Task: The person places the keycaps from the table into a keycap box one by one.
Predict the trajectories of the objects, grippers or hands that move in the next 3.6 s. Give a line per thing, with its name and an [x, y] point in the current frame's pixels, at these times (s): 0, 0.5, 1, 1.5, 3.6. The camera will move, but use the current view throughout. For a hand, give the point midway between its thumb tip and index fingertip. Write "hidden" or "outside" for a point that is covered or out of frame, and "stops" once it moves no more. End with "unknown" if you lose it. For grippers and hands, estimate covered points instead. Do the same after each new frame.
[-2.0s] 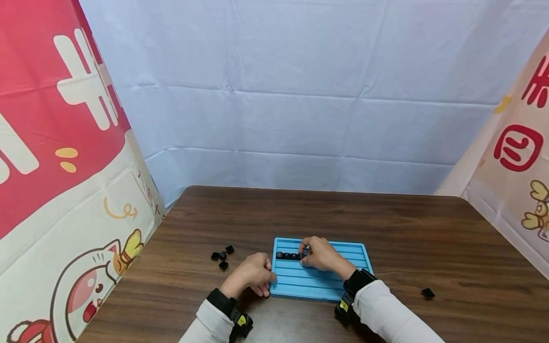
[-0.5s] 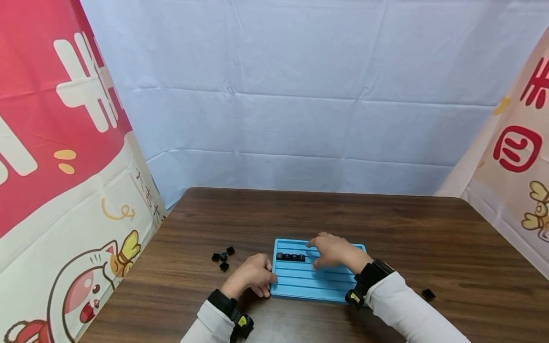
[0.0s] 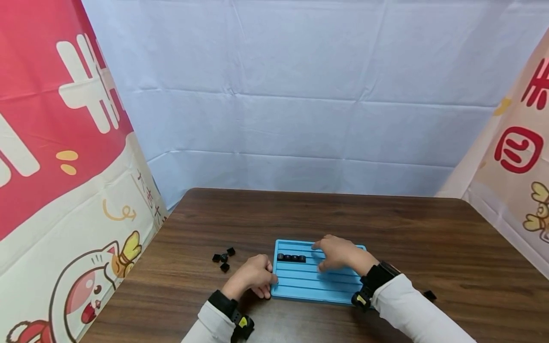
right hand: [321, 260] [338, 265] [360, 269] [381, 274] [427, 293]

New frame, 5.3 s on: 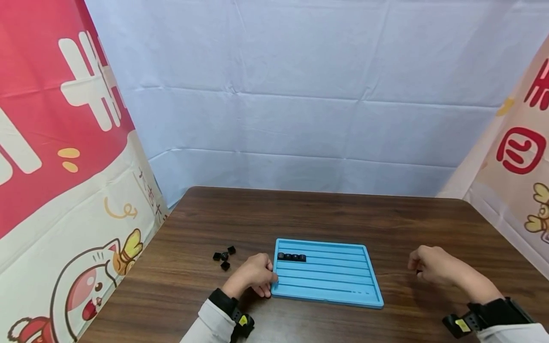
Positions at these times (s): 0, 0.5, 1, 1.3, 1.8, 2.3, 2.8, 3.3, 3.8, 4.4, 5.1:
black keycap: [418, 272] [411, 263] [399, 256] [394, 256] [393, 258] [392, 257] [387, 256] [385, 256] [384, 257] [380, 258] [362, 258]
right hand: [420, 271] [410, 266] [398, 260] [394, 259] [394, 262] [392, 260] [388, 256] [388, 258] [386, 258] [384, 259] [365, 260]

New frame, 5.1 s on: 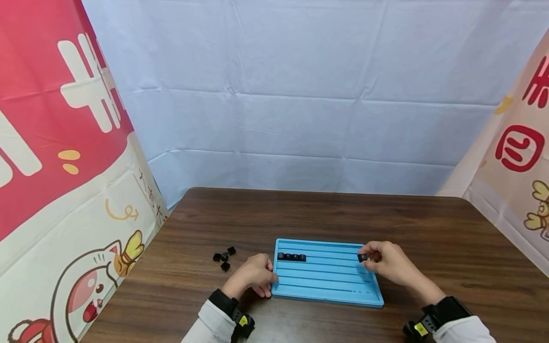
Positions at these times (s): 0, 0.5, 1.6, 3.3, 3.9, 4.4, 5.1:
black keycap: [362, 257] [351, 259] [321, 255] [308, 258] stops
right hand: [365, 259] [356, 260] [327, 257] [315, 259] stops

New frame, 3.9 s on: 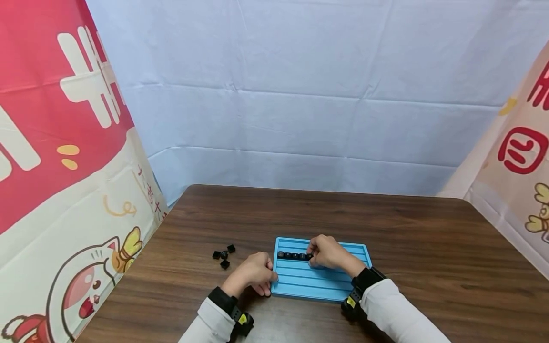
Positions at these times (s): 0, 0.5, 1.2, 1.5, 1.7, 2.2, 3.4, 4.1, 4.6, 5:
right hand: [315, 258] [314, 258] [314, 258] [314, 258] [314, 257] [315, 256] [321, 255] [332, 260] [345, 265] [358, 267]

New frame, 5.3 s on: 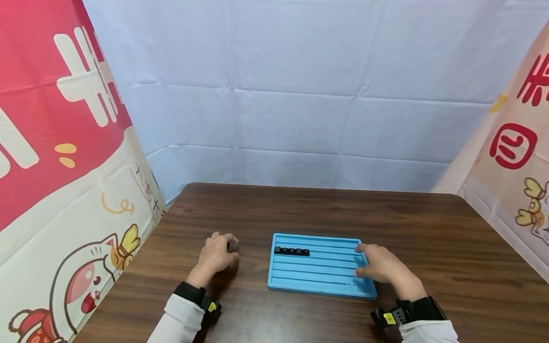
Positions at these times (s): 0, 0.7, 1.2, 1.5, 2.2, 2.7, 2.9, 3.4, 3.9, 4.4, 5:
left hand: [244, 248] [236, 249] [229, 250] [226, 248] [222, 249] [220, 249] [219, 251] [221, 249] [223, 250] [223, 252] [225, 244]
right hand: [360, 262] [371, 268] [375, 275] [377, 280] stops

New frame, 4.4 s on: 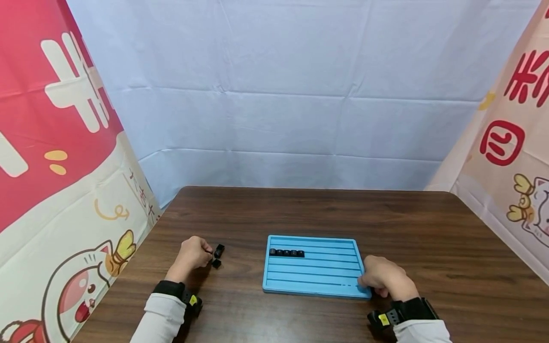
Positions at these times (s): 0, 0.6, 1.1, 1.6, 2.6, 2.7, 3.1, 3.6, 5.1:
black keycap: hidden hidden hidden [214, 237] [223, 238] [226, 237] [232, 236] [234, 237] [263, 245]
left hand: [217, 255] [219, 248] [221, 239] [224, 238] [237, 240] [238, 238] [243, 237] [242, 239] [271, 247]

